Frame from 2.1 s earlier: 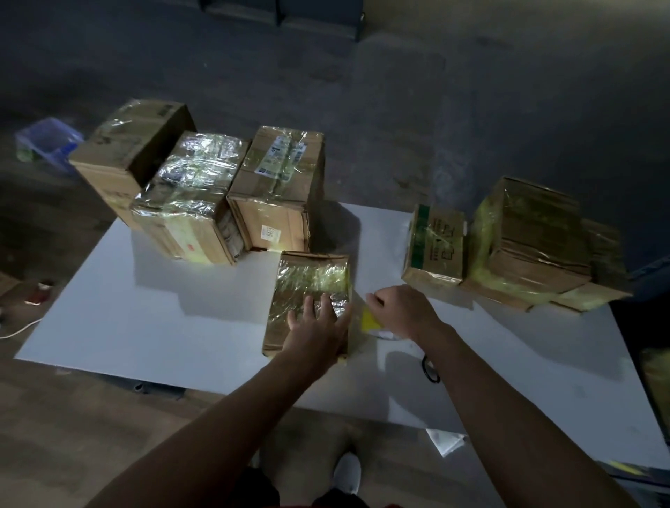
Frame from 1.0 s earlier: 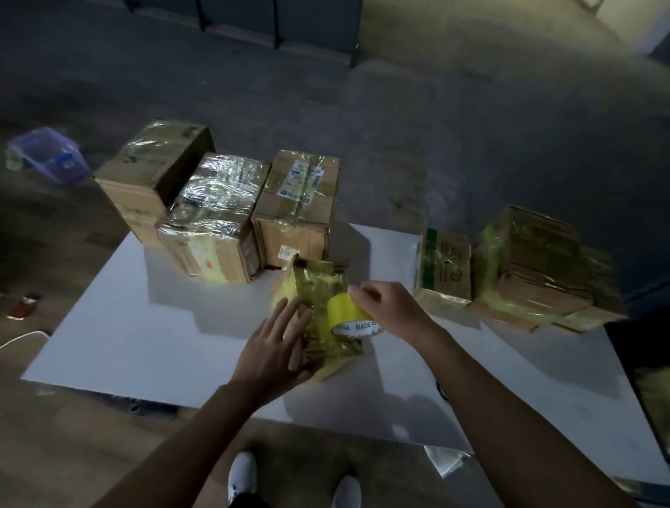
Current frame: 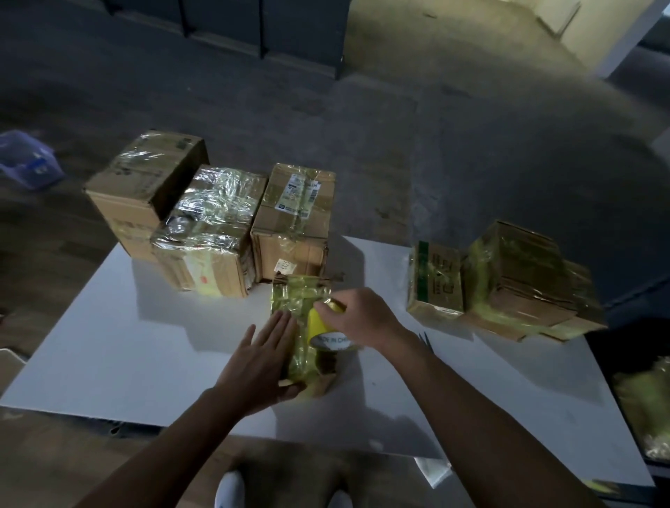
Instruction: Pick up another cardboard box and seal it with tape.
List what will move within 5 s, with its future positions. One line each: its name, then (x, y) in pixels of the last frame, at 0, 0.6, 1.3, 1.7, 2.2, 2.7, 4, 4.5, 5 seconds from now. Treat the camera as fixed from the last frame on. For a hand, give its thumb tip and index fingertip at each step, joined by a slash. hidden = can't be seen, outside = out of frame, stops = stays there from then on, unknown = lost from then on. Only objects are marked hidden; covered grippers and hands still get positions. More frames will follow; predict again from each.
small taped cardboard box: (303, 330) (302, 331) (305, 325) (299, 327) (293, 333) (286, 333) (291, 331) stops
yellow tape roll: (330, 328) (332, 329) (364, 352) (354, 354) (327, 339) (288, 340) (335, 339) (360, 344) (354, 358)
left hand: (303, 390)/(288, 330) (315, 387)/(302, 326) (332, 385)/(326, 319) (324, 375)/(336, 326) (296, 395)/(288, 336) (262, 410)/(256, 344) (319, 383)/(312, 322) (299, 406)/(303, 342) (318, 381)/(340, 325)
right hand: (315, 303)/(341, 322) (325, 298)/(350, 324) (355, 330)/(371, 348) (347, 327)/(358, 343) (321, 315)/(341, 333) (285, 318)/(299, 334) (327, 306)/(350, 328) (350, 318)/(380, 335) (347, 328)/(358, 353)

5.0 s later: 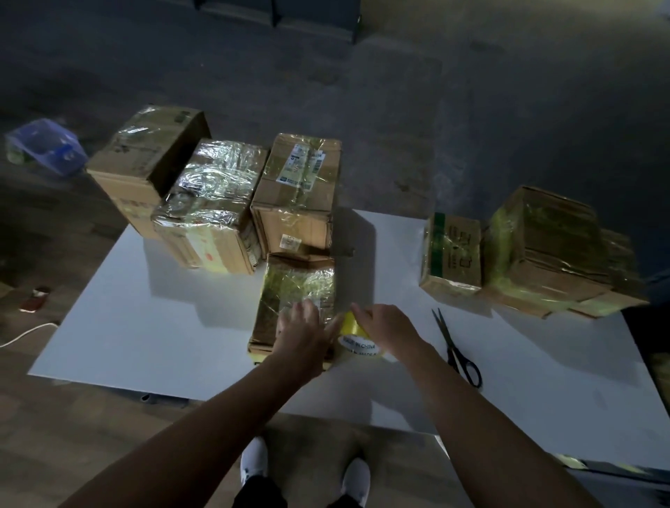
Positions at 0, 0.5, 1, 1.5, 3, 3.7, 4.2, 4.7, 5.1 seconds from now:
small taped cardboard box: (294, 307) (306, 299) (297, 300) (303, 298) (326, 289) (319, 287) stops
yellow tape roll: (359, 334) (359, 309) (348, 305) (363, 316) (388, 372) (402, 366) (406, 365) (380, 359) (375, 359)
black scissors: (455, 350) (455, 350) (455, 350) (455, 350) (455, 350) (469, 355) (464, 360) (408, 336) (381, 335)
left hand: (322, 357)/(344, 301) (309, 368)/(322, 312) (296, 358)/(301, 306) (300, 355)/(313, 299) (313, 355)/(345, 320) (386, 361)/(400, 342) (399, 353)/(410, 337) (353, 340)/(350, 354) (368, 350)/(349, 353)
right hand: (352, 304)/(363, 329) (359, 279)/(380, 303) (343, 281)/(367, 297) (356, 289)/(379, 307) (390, 350)/(407, 365) (460, 356)/(461, 355) (444, 365)/(454, 365) (407, 340)/(393, 325) (375, 332)/(367, 318)

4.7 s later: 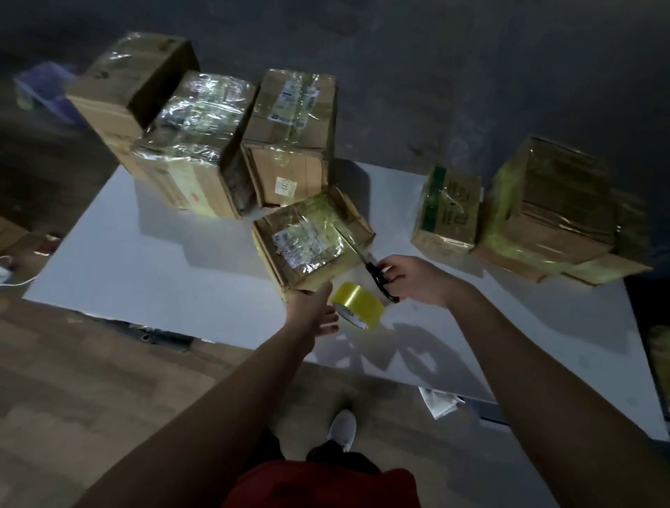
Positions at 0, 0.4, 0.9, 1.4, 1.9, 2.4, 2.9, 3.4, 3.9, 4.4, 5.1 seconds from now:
yellow tape roll: (358, 305) (352, 306) (308, 324) (305, 324) (305, 324) (303, 324) (302, 324) (301, 324) (300, 325) (301, 326) (390, 314)
black scissors: (372, 268) (345, 263) (343, 275) (347, 271) (322, 268) (323, 266) (329, 265) (320, 269) (319, 267) (342, 272) (430, 295)
left hand: (332, 285)/(328, 299) (346, 296)/(329, 299) (305, 316)/(281, 275) (307, 322)/(276, 276) (306, 322)/(272, 277) (305, 324)/(271, 275) (303, 325)/(270, 277) (302, 324)/(267, 278) (301, 326)/(265, 278) (300, 328)/(270, 275) (380, 317)/(379, 304)
right hand: (387, 288)/(375, 273) (354, 277)/(347, 263) (363, 283)/(345, 280) (355, 285)/(357, 281) (332, 282)/(334, 280) (332, 278)/(335, 276) (334, 283)/(339, 274) (324, 286)/(329, 278) (329, 285)/(332, 273) (344, 294)/(353, 281) (430, 311)/(443, 307)

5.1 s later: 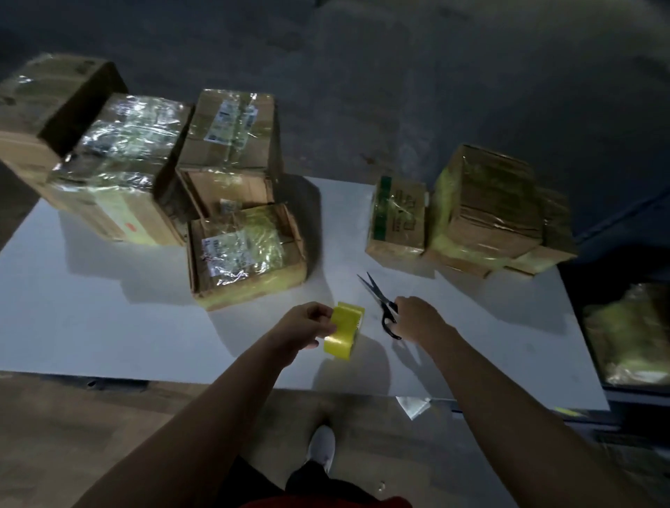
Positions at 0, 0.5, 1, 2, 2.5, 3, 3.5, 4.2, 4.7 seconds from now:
small taped cardboard box: (247, 255) (247, 255) (246, 250) (233, 266) (226, 280) (232, 277) (226, 265) (217, 273) (218, 278)
black scissors: (384, 304) (379, 311) (372, 313) stops
left hand: (337, 333)/(335, 320) (333, 327)/(326, 326) (253, 270)/(254, 271) (236, 285)/(230, 288) (195, 269)/(189, 274) (230, 271)/(192, 272) (191, 269)/(190, 273) (191, 268)/(186, 294) (211, 279)/(177, 291)
right hand: (387, 319)/(399, 313) (382, 310)/(385, 309) (306, 264)/(301, 246) (286, 260)/(297, 256) (181, 271)/(250, 230) (250, 258)/(252, 247) (220, 256)/(240, 240) (239, 253)/(251, 256) (234, 267)/(251, 277)

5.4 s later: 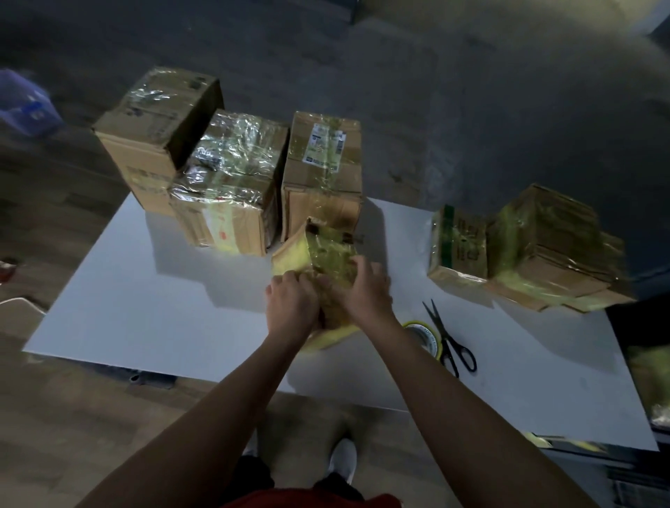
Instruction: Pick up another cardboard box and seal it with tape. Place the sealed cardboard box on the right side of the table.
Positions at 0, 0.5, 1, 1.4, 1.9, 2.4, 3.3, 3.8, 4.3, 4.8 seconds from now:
small taped cardboard box: (319, 281) (302, 289) (315, 285) (301, 288) (301, 291) (314, 285) (328, 278) (310, 279) (330, 284) (393, 268)
left hand: (301, 275)/(298, 283) (290, 279)/(272, 293) (290, 283)/(296, 295) (291, 263)/(274, 283) (293, 276)/(288, 290) (280, 278)/(302, 287) (305, 271)/(302, 276) (287, 257)/(278, 276) (329, 267)/(311, 276) (431, 265)/(382, 257)
right hand: (318, 275)/(347, 260) (315, 276)/(328, 280) (336, 272)/(335, 285) (295, 276)/(338, 265) (332, 287)/(325, 294) (348, 267)/(346, 282) (351, 272)/(347, 285) (311, 281)/(338, 277) (338, 292)/(350, 301) (417, 283)/(414, 284)

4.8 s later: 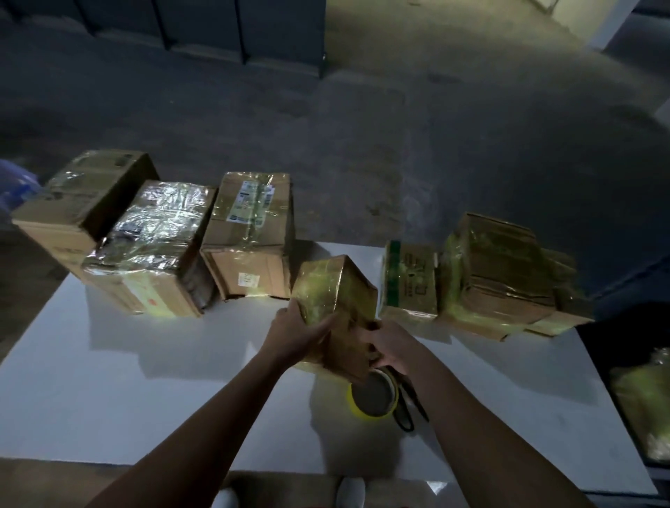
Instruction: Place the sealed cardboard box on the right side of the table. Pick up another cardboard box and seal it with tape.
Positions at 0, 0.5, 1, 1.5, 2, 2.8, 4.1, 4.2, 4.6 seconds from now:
small taped cardboard box: (334, 314) (349, 278) (357, 258) (362, 261) stops
larger cardboard box with white shipping label: (249, 234) (249, 234) (249, 234) (250, 228) (262, 272) (272, 363) (251, 356) (253, 356) (262, 371)
left hand: (344, 314)/(311, 307) (344, 315)/(350, 290) (334, 280)/(337, 273) (237, 234)/(229, 222) (258, 275)/(222, 262) (256, 382)/(223, 368) (194, 338)/(210, 359) (210, 356)/(213, 370) (211, 374)/(209, 390)
right hand: (348, 330)/(351, 331) (365, 298)/(381, 271) (376, 271)/(382, 253) (278, 226)/(279, 231) (278, 265)/(287, 286) (294, 369)/(313, 392) (248, 369)/(320, 335) (256, 368)/(319, 343) (281, 367)/(306, 352)

